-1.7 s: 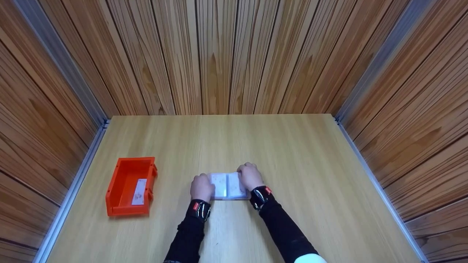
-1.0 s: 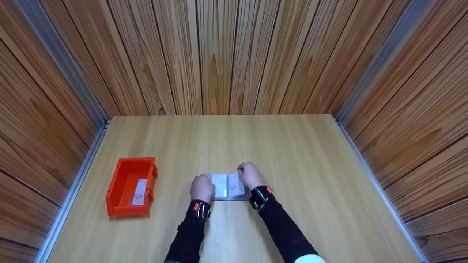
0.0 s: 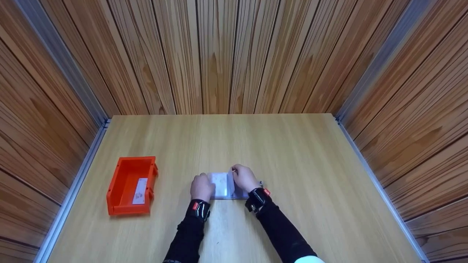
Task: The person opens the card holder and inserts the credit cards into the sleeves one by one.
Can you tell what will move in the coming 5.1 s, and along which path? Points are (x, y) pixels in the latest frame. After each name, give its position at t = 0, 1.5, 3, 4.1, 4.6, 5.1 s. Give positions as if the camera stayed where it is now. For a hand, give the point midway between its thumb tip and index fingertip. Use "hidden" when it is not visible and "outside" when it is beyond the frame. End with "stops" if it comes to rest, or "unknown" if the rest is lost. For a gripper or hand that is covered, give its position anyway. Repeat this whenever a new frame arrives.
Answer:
left hand: (213, 184) (213, 184) (213, 184) (211, 182) (188, 169) (150, 170)
right hand: (236, 171) (232, 181) (242, 179) stops

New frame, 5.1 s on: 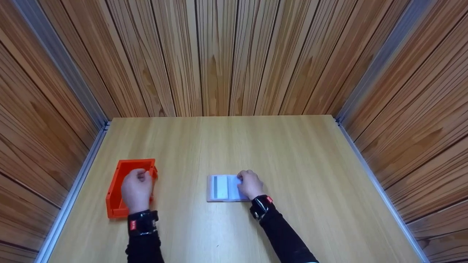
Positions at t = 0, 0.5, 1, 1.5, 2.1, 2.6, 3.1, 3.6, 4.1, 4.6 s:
left hand: (149, 172) (132, 181) (133, 187) (138, 190) stops

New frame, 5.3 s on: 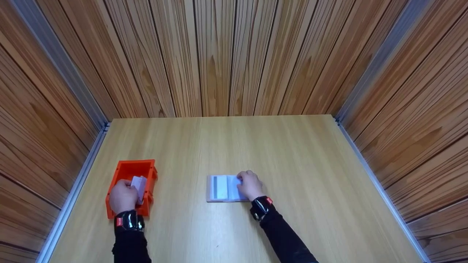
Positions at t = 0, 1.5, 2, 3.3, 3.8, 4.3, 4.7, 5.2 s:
white credit card: (138, 188) (131, 173) (137, 169) (185, 172) (198, 173) (209, 174) (218, 175) (224, 176)
left hand: (135, 187) (127, 170) (134, 165) (181, 170) (195, 170) (206, 171) (215, 172) (222, 174)
right hand: (242, 182) (242, 182) (241, 183) (241, 183) (242, 182) (242, 171) (235, 167) (233, 169)

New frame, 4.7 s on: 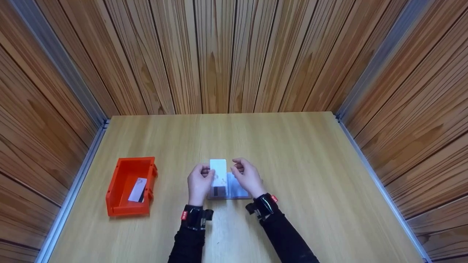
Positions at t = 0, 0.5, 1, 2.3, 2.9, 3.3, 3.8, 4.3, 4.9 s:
white credit card: (219, 172) (224, 174) (225, 174) (233, 176) (235, 177) (234, 179) (234, 179) (233, 181) (232, 183)
left hand: (215, 170) (222, 171) (222, 171) (214, 178) (212, 185) stops
right hand: (236, 165) (234, 167) (234, 167) (242, 169) (244, 172) (243, 173) (243, 173) (242, 175) (241, 177)

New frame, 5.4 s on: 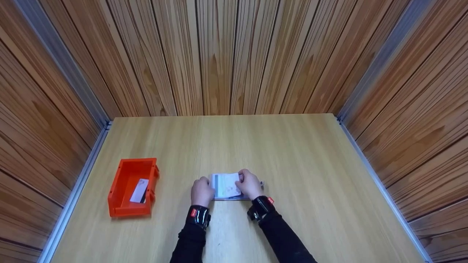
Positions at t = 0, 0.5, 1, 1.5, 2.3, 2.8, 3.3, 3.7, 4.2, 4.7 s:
white credit card: (232, 185) (229, 185) (227, 185) (224, 185) stops
right hand: (241, 179) (238, 179) (237, 178) (234, 179) (233, 179) (232, 180) (238, 178) (247, 177) (251, 177) (251, 179)

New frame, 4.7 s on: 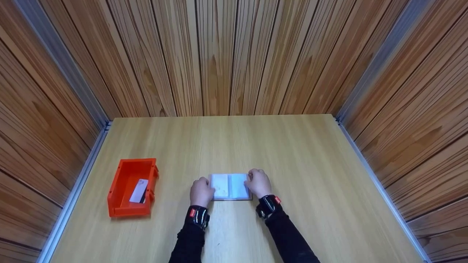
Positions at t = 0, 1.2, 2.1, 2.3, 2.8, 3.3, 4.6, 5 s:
left hand: (214, 188) (213, 185) (189, 174) (188, 172) (172, 168) (150, 172) (143, 189) (145, 192)

